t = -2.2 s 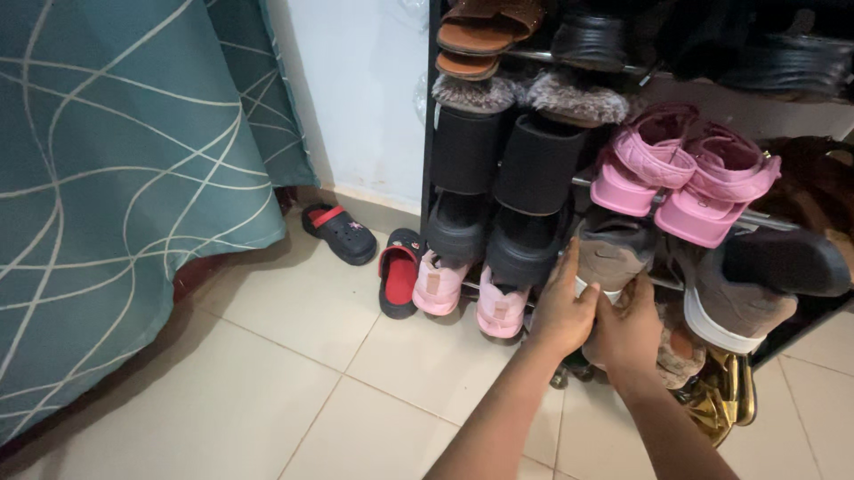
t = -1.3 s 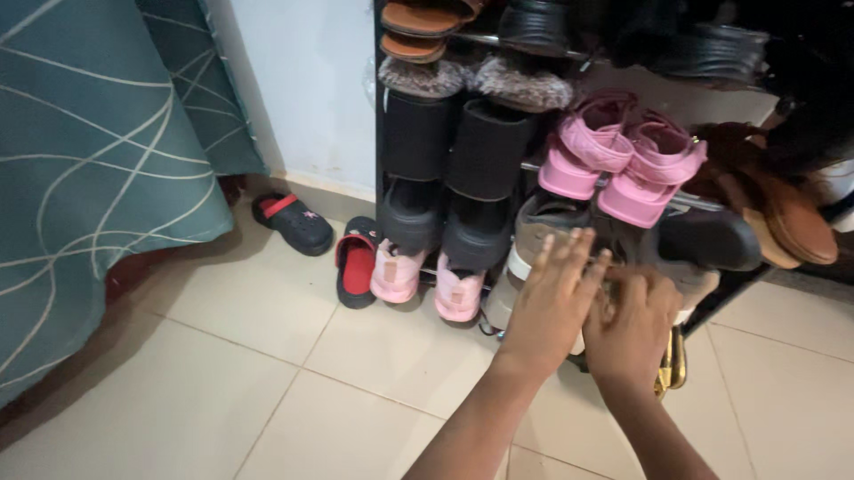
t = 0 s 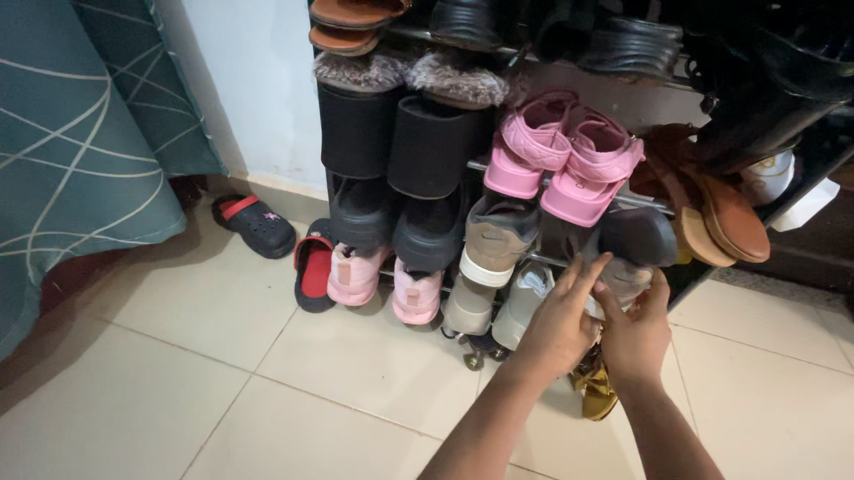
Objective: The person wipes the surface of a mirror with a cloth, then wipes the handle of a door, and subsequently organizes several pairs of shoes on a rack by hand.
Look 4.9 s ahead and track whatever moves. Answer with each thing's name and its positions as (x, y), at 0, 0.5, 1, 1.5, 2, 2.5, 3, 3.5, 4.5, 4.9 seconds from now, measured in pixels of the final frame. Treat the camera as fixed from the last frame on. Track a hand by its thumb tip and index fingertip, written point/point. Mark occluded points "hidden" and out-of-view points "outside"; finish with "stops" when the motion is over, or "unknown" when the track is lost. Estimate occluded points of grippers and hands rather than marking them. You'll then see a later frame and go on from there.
brown sneaker with white sole: (617, 276) (581, 272) (571, 273) (573, 269) (566, 268) stops
shiny gold sandals: (596, 389) (596, 389) (596, 389) (596, 389) (596, 389) (596, 389) (637, 322) (660, 312) (654, 307) (654, 302)
left hand: (586, 319)/(606, 251) (550, 304)/(564, 244) (551, 312)/(558, 254) (538, 316)/(550, 255) (560, 366)/(573, 328) (587, 401)/(600, 368) (603, 401)/(614, 369) (630, 374)/(616, 338) (622, 347)/(614, 317) (658, 338)/(618, 305)
right hand: (598, 288)/(651, 267) (560, 287)/(615, 265) (559, 287)/(613, 264) (567, 292)/(618, 260) (575, 374)/(607, 342) (607, 406)/(633, 393) (590, 408)/(604, 410) (630, 382)/(636, 386) (619, 351)/(640, 355) (621, 348)/(651, 362)

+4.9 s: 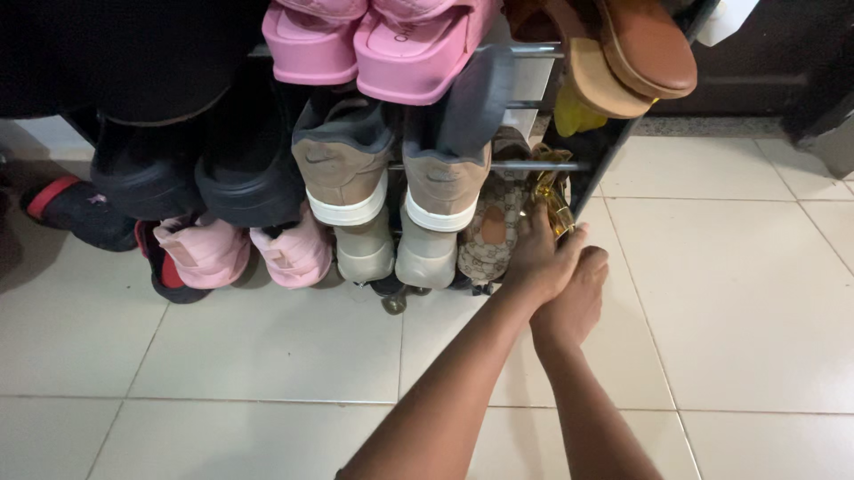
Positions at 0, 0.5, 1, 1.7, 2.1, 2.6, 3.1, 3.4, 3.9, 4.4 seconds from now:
shiny gold sandals: (552, 197) (550, 211) (546, 210) (546, 225) (544, 234) stops
navy clog with red lining: (167, 264) (167, 264) (167, 264) (167, 264) (167, 264) (167, 264) (167, 264) (167, 264) (167, 264) (161, 236)
left hand: (584, 229)/(538, 200) (563, 251)/(529, 211) (567, 260)/(543, 221) (512, 315)/(496, 263) (480, 335)/(477, 275) (452, 350)/(461, 296) (405, 362)/(400, 309) (314, 346)/(304, 298) (135, 308)/(132, 285) (138, 301)/(141, 268)
right hand: (545, 252)/(580, 258) (541, 263)/(573, 261) (536, 284)/(577, 247) (555, 293)/(565, 252) (499, 323)/(500, 278) (455, 354)/(471, 287) (412, 364)/(428, 285) (321, 344)/(311, 290) (166, 337)/(145, 282) (160, 331)/(164, 275)

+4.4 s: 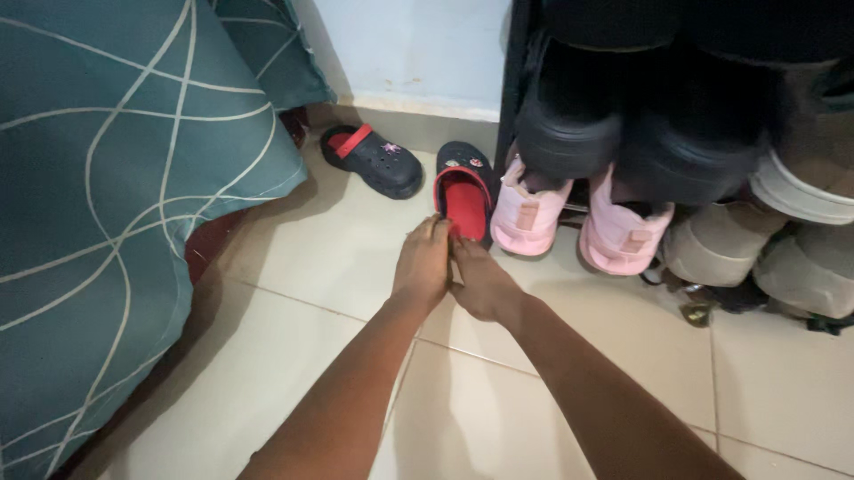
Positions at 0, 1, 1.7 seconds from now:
navy clog with red lining: (463, 193) (512, 314) (779, 436)
left hand: (439, 252)/(447, 221) (489, 314)/(470, 286) (726, 400)/(739, 367)
right hand: (448, 284)/(456, 231) (513, 413)/(509, 374) outside

